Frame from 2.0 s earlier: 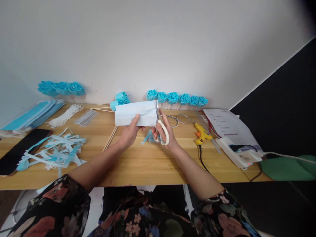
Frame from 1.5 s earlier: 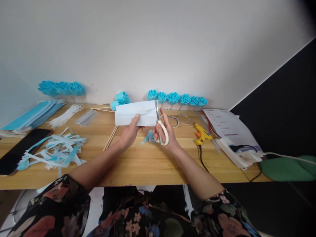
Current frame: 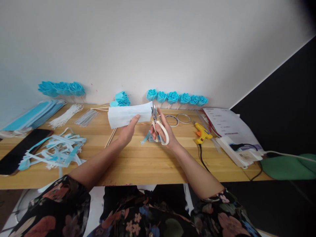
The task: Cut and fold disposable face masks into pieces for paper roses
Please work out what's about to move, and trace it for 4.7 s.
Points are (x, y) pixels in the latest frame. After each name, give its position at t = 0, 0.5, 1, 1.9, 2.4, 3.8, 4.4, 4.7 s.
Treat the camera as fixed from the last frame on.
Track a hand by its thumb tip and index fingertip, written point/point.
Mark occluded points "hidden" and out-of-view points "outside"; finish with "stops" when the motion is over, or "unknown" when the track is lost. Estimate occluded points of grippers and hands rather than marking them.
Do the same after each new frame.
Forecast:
pale blue pleated face mask: (130, 115) (128, 113) (134, 115) (139, 117) (141, 108) (144, 117) (132, 113) (131, 112)
white-handled scissors: (157, 122) (156, 123) (160, 121) (163, 120) (166, 118) (158, 125) (155, 126) (154, 125)
left hand: (138, 115)/(137, 113) (138, 114)/(136, 111) (142, 120)/(142, 119) (145, 122)/(143, 119) (136, 112)/(139, 107) unknown
right hand: (154, 123)/(156, 108) (151, 124)/(156, 109) (157, 121)/(161, 107) (159, 120)/(162, 107) (163, 117)/(168, 104) (158, 131)/(155, 108) (152, 128)/(152, 111) (151, 127)/(153, 111)

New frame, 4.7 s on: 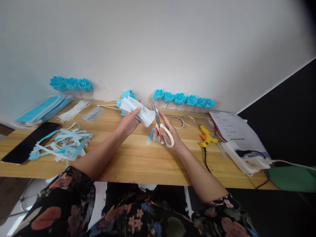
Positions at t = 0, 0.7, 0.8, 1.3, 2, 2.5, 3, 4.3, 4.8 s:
pale blue pleated face mask: (138, 111) (141, 111) (141, 111) (139, 110) (135, 107) (134, 103) (134, 101) (136, 104) (136, 101)
left hand: (142, 107)/(141, 100) (137, 106)/(137, 102) (139, 109)/(138, 102) (142, 109)/(139, 101) (141, 106)/(140, 104) (143, 108)/(139, 104) (141, 108)/(138, 105) (145, 110)/(143, 107) (148, 113)/(145, 109)
right hand: (158, 128)/(159, 111) (159, 122)/(164, 111) (159, 121)/(164, 111) (159, 123)/(162, 112) (155, 125)/(158, 114) (154, 128)/(156, 114) (154, 130)/(155, 114) stops

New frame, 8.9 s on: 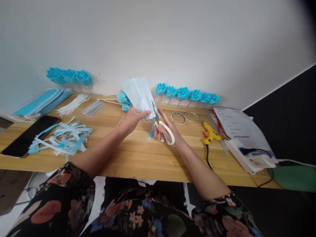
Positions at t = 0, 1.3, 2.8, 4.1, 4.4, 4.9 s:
pale blue pleated face mask: (139, 97) (139, 100) (142, 104) (142, 108) stops
left hand: (152, 111)/(149, 105) (147, 106)/(144, 100) (143, 102)/(144, 99) (149, 108)/(146, 104) stops

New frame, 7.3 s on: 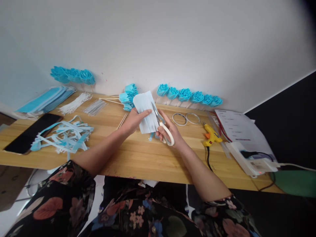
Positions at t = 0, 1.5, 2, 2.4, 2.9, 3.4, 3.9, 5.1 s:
pale blue pleated face mask: (146, 112) (147, 115) (146, 116) (147, 118) (147, 118) (147, 119) (147, 120) (149, 122)

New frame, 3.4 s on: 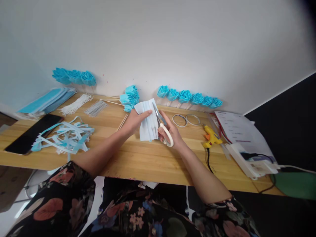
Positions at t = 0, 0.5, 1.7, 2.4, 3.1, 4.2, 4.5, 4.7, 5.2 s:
pale blue pleated face mask: (147, 120) (148, 121) (149, 123) (150, 125) (149, 125) (150, 126) (153, 125) (158, 127) (192, 113)
white-handled scissors: (161, 125) (161, 125) (161, 124) (162, 124) (162, 124) (162, 124) (165, 122) (167, 121) (209, 112)
left hand: (152, 110)/(150, 109) (152, 110)/(150, 110) (154, 111)/(151, 111) (156, 113)/(153, 113) (156, 114)/(153, 114) (156, 114)/(153, 114) (147, 105)/(152, 110) (154, 115)/(152, 102) (152, 123)/(159, 115)
right hand: (156, 127)/(160, 111) (156, 127)/(159, 111) (156, 127)/(159, 111) (158, 126)/(160, 109) (158, 126)/(159, 110) (157, 127)/(159, 110) (157, 130)/(159, 110) (160, 129)/(161, 110) (206, 109)/(192, 97)

